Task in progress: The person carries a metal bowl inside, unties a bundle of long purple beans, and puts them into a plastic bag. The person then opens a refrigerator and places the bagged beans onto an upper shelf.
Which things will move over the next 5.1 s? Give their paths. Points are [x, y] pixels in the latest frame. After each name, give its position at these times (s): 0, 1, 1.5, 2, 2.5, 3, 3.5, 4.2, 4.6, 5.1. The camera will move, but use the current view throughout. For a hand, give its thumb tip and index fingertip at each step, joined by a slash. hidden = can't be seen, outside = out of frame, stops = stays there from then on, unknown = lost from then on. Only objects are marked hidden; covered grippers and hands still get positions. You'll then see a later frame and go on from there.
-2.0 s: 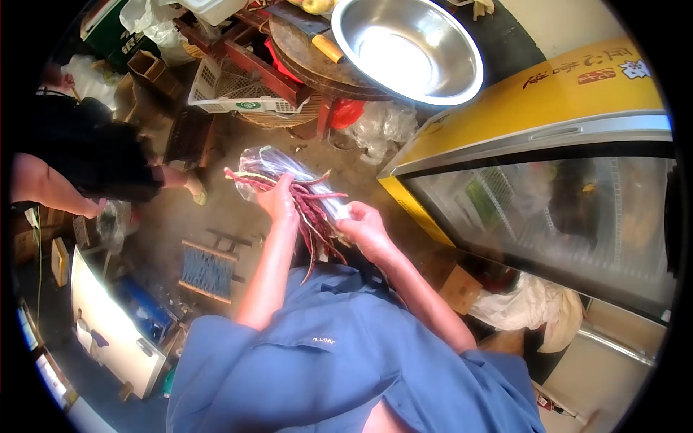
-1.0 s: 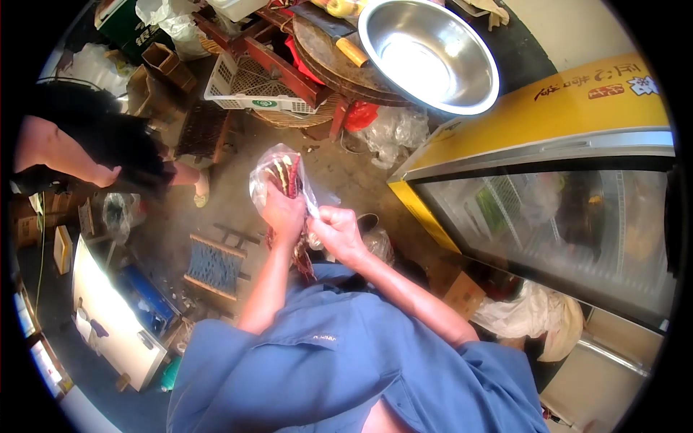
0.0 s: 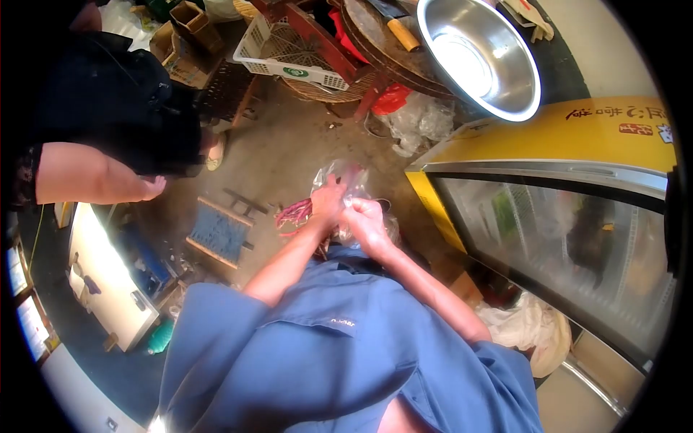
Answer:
bunch of long purple beans: [312, 209] outside [469, 43] [476, 42] [474, 36] [513, 34] [517, 47] [513, 55] [514, 50] [532, 39]
clear plastic bag: [341, 191] [519, 23] [500, 58] [498, 52] [492, 40] [521, 31] [523, 44] [515, 47] [516, 36] [540, 33]
left hand: [347, 199]/[347, 175] outside [489, 59]/[500, 44] [482, 22]/[471, 13] [474, 4]/[482, 7] outside [466, 10]/outside [465, 54]/[510, 28] [512, 64]/[536, 41] [537, 18]/[555, 17]
right hand: [344, 212]/[342, 218] [521, 54]/[518, 61] [514, 63]/[510, 66] [513, 59]/[507, 61] [494, 76]/[487, 72] [537, 89]/[541, 85] [562, 95]/[560, 88] [556, 88]/[553, 82] [550, 77]/[549, 71] [555, 55]/[557, 56]

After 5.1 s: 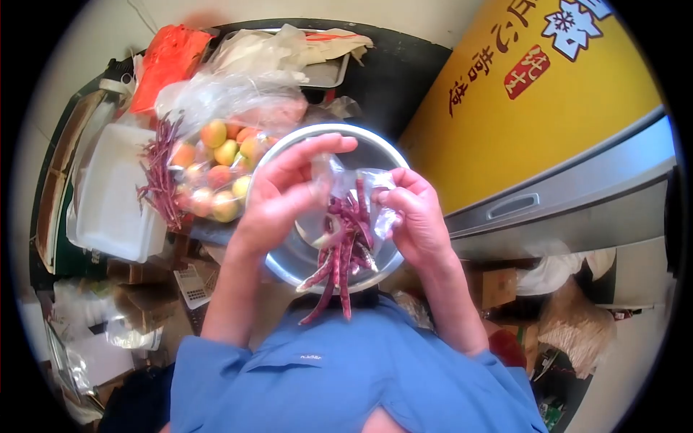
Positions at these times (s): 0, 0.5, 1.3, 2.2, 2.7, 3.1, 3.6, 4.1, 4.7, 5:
bunch of long purple beans: [344, 233] [354, 233] [351, 225] [360, 253] [352, 255] [346, 260] [347, 260] [342, 254] [339, 249] [343, 247]
clear plastic bag: [346, 199] [357, 190] [372, 185] [356, 226] [354, 224] [334, 227] [338, 225] [332, 219] [326, 208] [329, 208]
left hand: [327, 196]/[342, 142] [382, 223]/[383, 164] [356, 163]/[370, 133] [370, 210]/[384, 206] [365, 199]/[377, 184] [332, 199]/[334, 196] [331, 212]/[332, 207] [329, 219]/[330, 194] [320, 198]/[333, 193] [329, 206]/[339, 201]
right hand: [381, 190]/[385, 183] [383, 181]/[384, 178] [363, 193]/[375, 142] [341, 209]/[332, 201] [334, 209]/[326, 207] [343, 192]/[324, 217] [345, 197]/[330, 206] [342, 212]/[331, 219] [341, 209]/[341, 202] [347, 206]/[352, 200]

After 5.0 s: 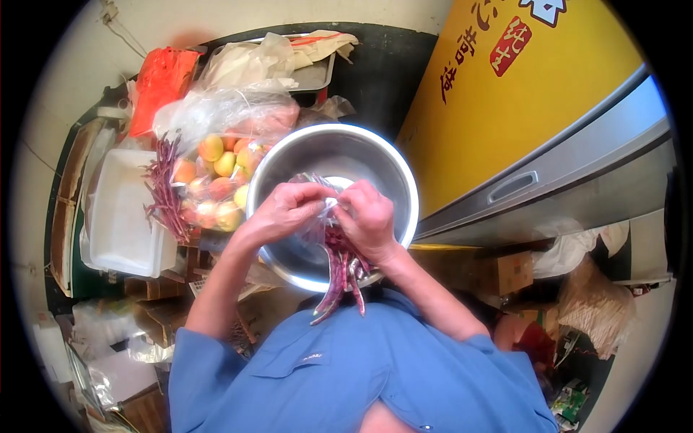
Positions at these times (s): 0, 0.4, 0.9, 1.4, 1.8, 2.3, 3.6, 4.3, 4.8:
bunch of long purple beans: [340, 245] [343, 241] [338, 225] [334, 232] [314, 236] [302, 243] [303, 235] [307, 232] [310, 227]
clear plastic bag: [323, 208] [333, 209] [334, 210] [329, 215] [301, 219] [282, 220] [289, 211] [291, 207] [304, 206]
left hand: [323, 206]/[333, 200] [319, 202]/[319, 200] [285, 220]/[281, 222] [310, 219]/[311, 222] [344, 226]/[341, 229] [315, 211]/[324, 220] [321, 233]/[325, 224] [318, 224]/[327, 218] [317, 223]/[313, 218]
right hand: [339, 204]/[343, 198] [340, 210]/[354, 213] [369, 240]/[384, 241] [371, 239]/[385, 241] [346, 213]/[349, 219] [325, 241]/[316, 237] [328, 237]/[326, 232] [331, 221]/[334, 218] [341, 234]/[349, 232]

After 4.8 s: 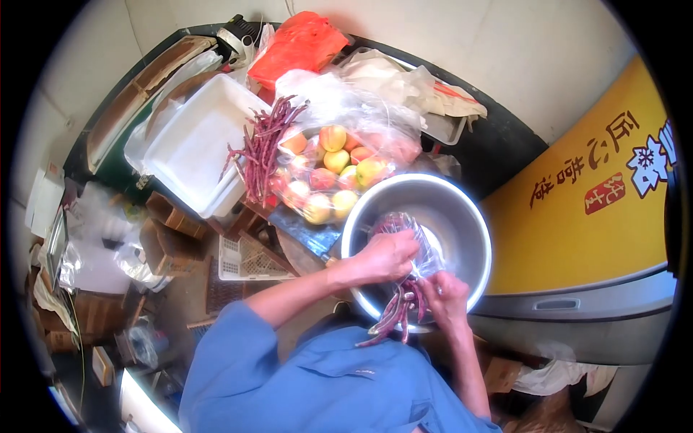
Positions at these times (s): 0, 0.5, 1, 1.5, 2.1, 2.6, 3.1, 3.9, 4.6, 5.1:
bunch of long purple beans: [402, 263] [401, 261] [413, 249] [429, 248] [439, 227] [448, 248] [489, 287] [558, 337] [624, 378] hidden
clear plastic bag: [406, 242] [407, 246] [418, 237] [438, 237] [444, 220] [453, 244] [494, 283] [558, 341] [618, 389] hidden
glass refrigerator door: [574, 325] [574, 325] [574, 325] [574, 325] [574, 325] [574, 325] [619, 330] outside hidden hidden
left hand: [410, 263]/[408, 257] [411, 269]/[395, 241] [421, 258]/[418, 255] [430, 265]/[427, 248] [425, 243]/[441, 242] [440, 262]/[447, 253] [487, 305]/[487, 297] [552, 356]/[557, 328] [611, 394]/[616, 384] unknown
right hand: [424, 282]/[431, 283] [428, 278]/[443, 265] [429, 274]/[436, 262] [423, 280]/[433, 265] [425, 319]/[432, 308] [552, 319]/[562, 311] [535, 316]/[538, 318] [493, 422]/[495, 428] outside unknown

